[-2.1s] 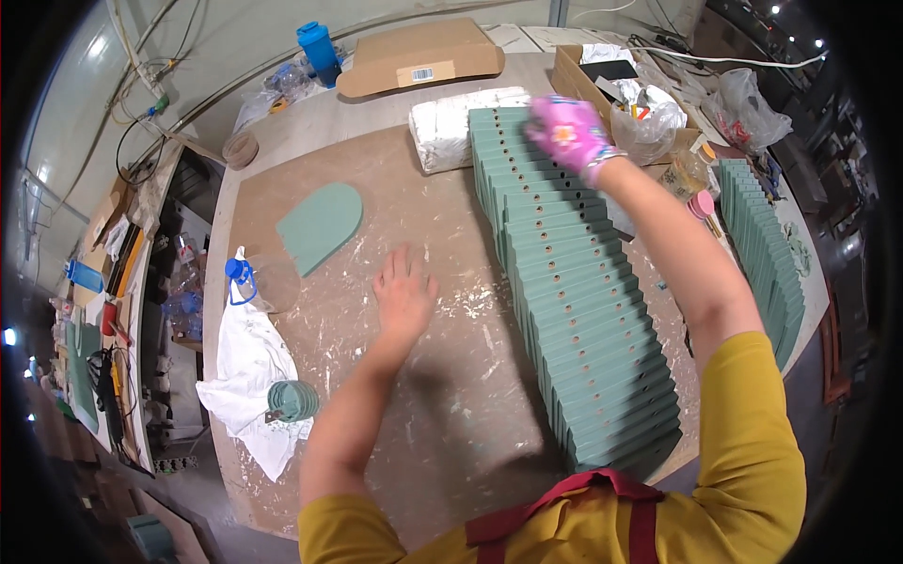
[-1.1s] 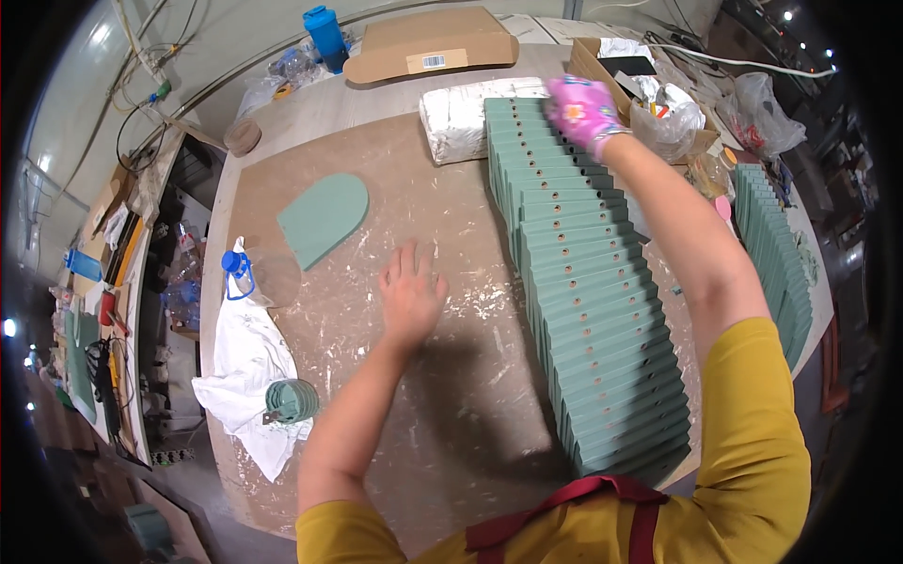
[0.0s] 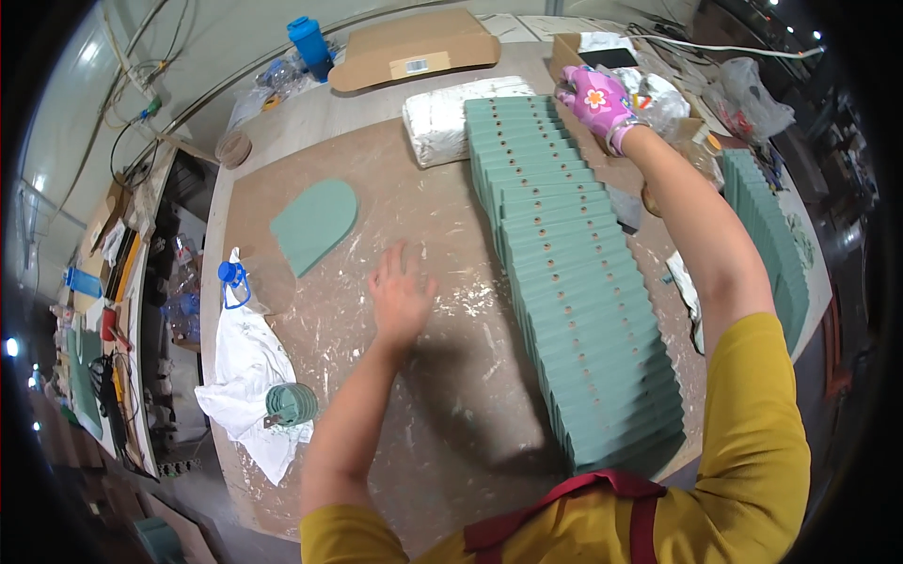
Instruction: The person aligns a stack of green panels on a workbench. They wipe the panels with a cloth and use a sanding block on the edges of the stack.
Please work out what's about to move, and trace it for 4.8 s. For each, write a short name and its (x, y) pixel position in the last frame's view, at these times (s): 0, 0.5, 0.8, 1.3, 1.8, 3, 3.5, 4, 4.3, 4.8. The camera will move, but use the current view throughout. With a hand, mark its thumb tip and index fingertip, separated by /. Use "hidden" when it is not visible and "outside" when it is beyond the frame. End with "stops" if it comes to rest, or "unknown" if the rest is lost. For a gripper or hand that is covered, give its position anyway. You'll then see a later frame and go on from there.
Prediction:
small green sanding pad: (563, 90) (757, 365) (740, 398) (784, 386) (800, 323) hidden hidden hidden hidden hidden
left hand: (428, 280)/(414, 245) (518, 326)/(542, 300) (652, 491)/(669, 489) (733, 425)/(729, 420) (774, 330)/(759, 291) (772, 329)/(756, 295) stops
right hand: (565, 92)/(569, 85) (761, 365)/(753, 355) (750, 403)/(742, 389) (791, 385)/(785, 374) (805, 323)/(802, 316) (788, 303)/(790, 291) (793, 290)/(793, 279) (798, 276)/(799, 268) (762, 287)/(763, 267) (785, 266)/(782, 259)

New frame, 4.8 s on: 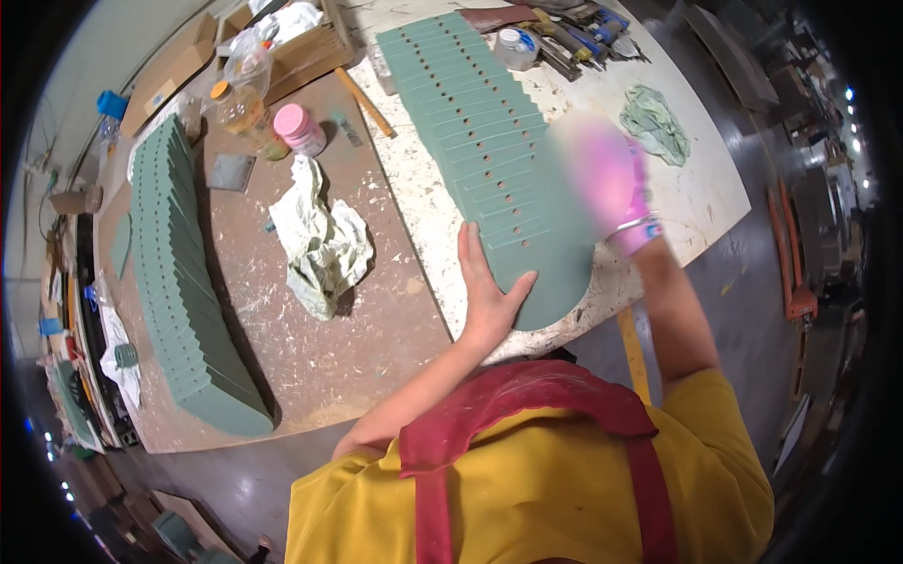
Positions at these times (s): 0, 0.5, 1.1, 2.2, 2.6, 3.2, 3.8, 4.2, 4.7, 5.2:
small green sanding pad: hidden (595, 145) hidden (576, 110) (562, 105) hidden hidden hidden hidden (516, 49)
left hand: (528, 275)/(468, 224) (535, 275)/(478, 220) (527, 251)/(463, 198) (534, 253)/(464, 198) (534, 257)/(463, 202) unknown
right hand: (552, 165)/(552, 155) (587, 142)/(594, 132) (505, 154)/(505, 131) (569, 109)/(575, 109) (560, 109)/(564, 103) (470, 89)/(471, 75) (490, 86)/(490, 75) (461, 86)/(465, 77) (498, 62)/(507, 59) (516, 47)/(521, 46)

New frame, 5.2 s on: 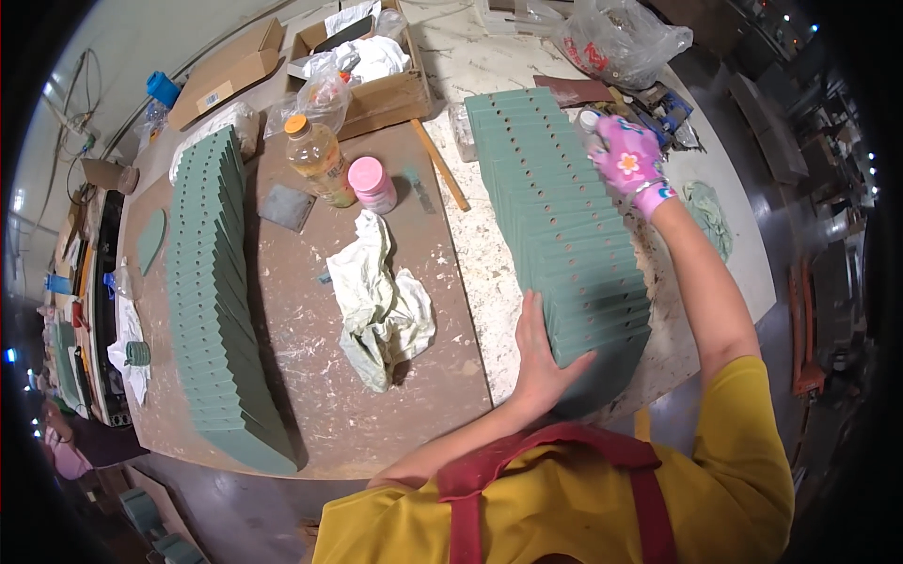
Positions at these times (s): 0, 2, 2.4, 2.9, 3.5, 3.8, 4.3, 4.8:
small green sanding pad: (594, 141) hidden hidden (542, 86) (667, 234) (670, 290) (577, 339) (397, 483)
right hand: (594, 139)/(599, 138) (557, 107)/(565, 98) (541, 88)/(546, 85) (539, 89)/(549, 85) (675, 237)/(670, 219) (681, 297)/(676, 268) (575, 352)/(570, 321) (418, 500)/(383, 472)

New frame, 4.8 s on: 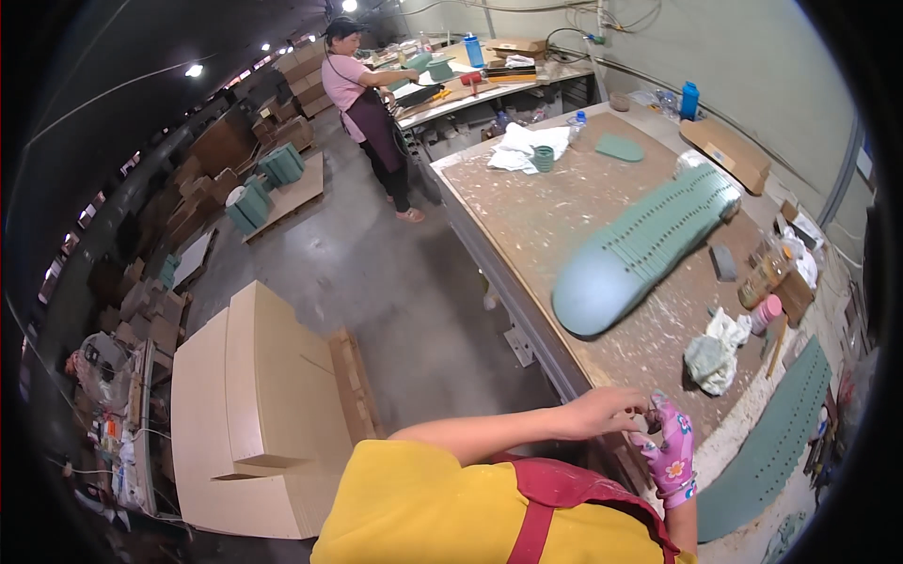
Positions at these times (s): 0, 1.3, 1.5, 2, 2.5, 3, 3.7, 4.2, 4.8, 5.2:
small green sanding pad: (650, 413) (507, 196) (483, 183) (460, 155) (510, 164) (520, 167) (514, 161) stops
left hand: (632, 430)/(644, 414) (504, 201)/(508, 201) (481, 188)/(486, 190) (457, 159)/(460, 161) (509, 166)/(510, 169) (523, 170)/(519, 170) (480, 230)/(494, 242) (427, 251)/(434, 257) (516, 246)/(521, 247) (586, 287)/(592, 247)
right hand: (631, 437)/(655, 399) (541, 233)/(548, 222) (529, 229)/(538, 222) (537, 234)/(548, 229) (539, 243)/(550, 243) (535, 230)/(549, 232) (536, 235)/(544, 231) (529, 230)/(536, 229) (589, 288)/(610, 284) (714, 368)/(749, 374)

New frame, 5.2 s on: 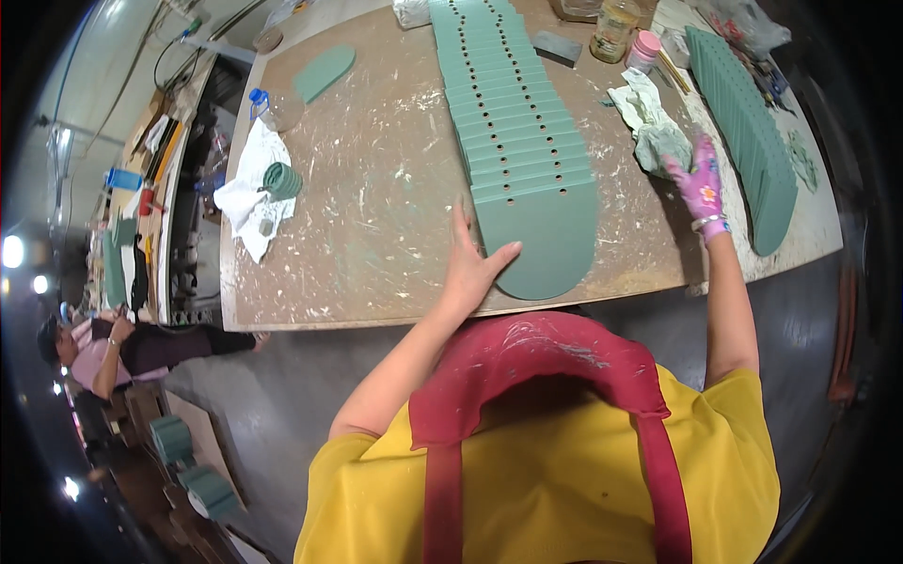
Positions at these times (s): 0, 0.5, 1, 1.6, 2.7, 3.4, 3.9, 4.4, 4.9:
green-stained white cloth: (652, 127) (567, 149) (534, 148) (616, 164) (460, 173) (437, 167) (493, 116) (491, 96) (487, 46)
left hand: (516, 247)/(455, 199) (526, 235)/(480, 188) (532, 235)/(480, 187) (531, 239)/(477, 188) (531, 245)/(496, 202) (444, 236)/(443, 219) (494, 112)/(499, 85) (489, 125)/(503, 85) (481, 69)/(491, 38)
right hand: (673, 153)/(701, 125) (591, 195)/(576, 154) (576, 147)/(564, 123) (655, 195)/(644, 175) (486, 181)/(464, 163) (466, 138)/(464, 104) (521, 193)/(535, 132) (518, 134)/(529, 83) (496, 92)/(512, 51)

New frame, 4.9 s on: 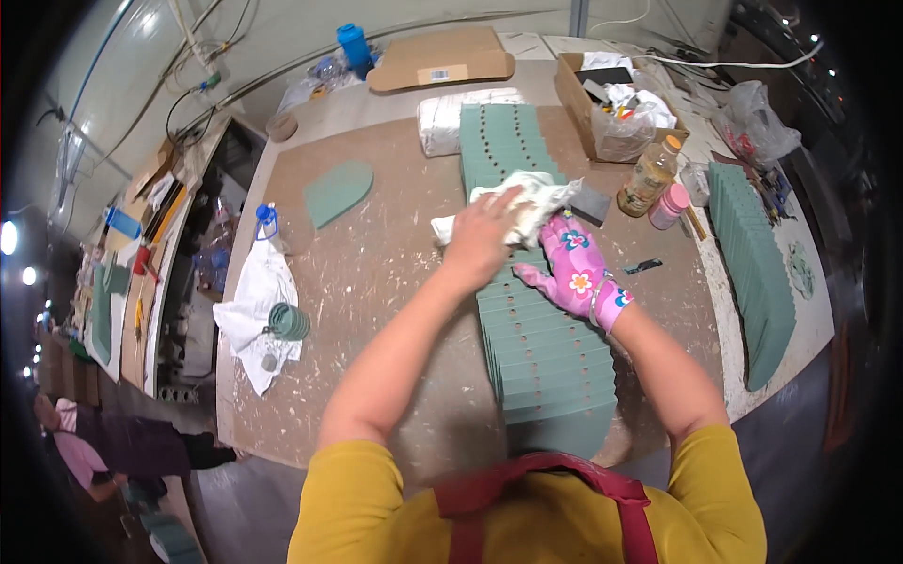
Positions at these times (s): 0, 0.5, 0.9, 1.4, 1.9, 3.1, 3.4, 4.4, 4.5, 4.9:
green-stained white cloth: (514, 206) (488, 170) (506, 174) (503, 145) (469, 111) (436, 106) (444, 105) (485, 104) stops
left hand: (506, 237)/(520, 201) (464, 191)/(477, 170) (494, 198)/(507, 177) (504, 169)/(510, 152) (477, 115)/(482, 110) (480, 116)/(453, 97) (487, 123)/(468, 101) (485, 118)/(492, 104) (471, 115)/(482, 105) (465, 120)/(470, 111)
right hand: (520, 272)/(540, 218) (524, 276)/(544, 224) (519, 253)/(538, 205) unknown

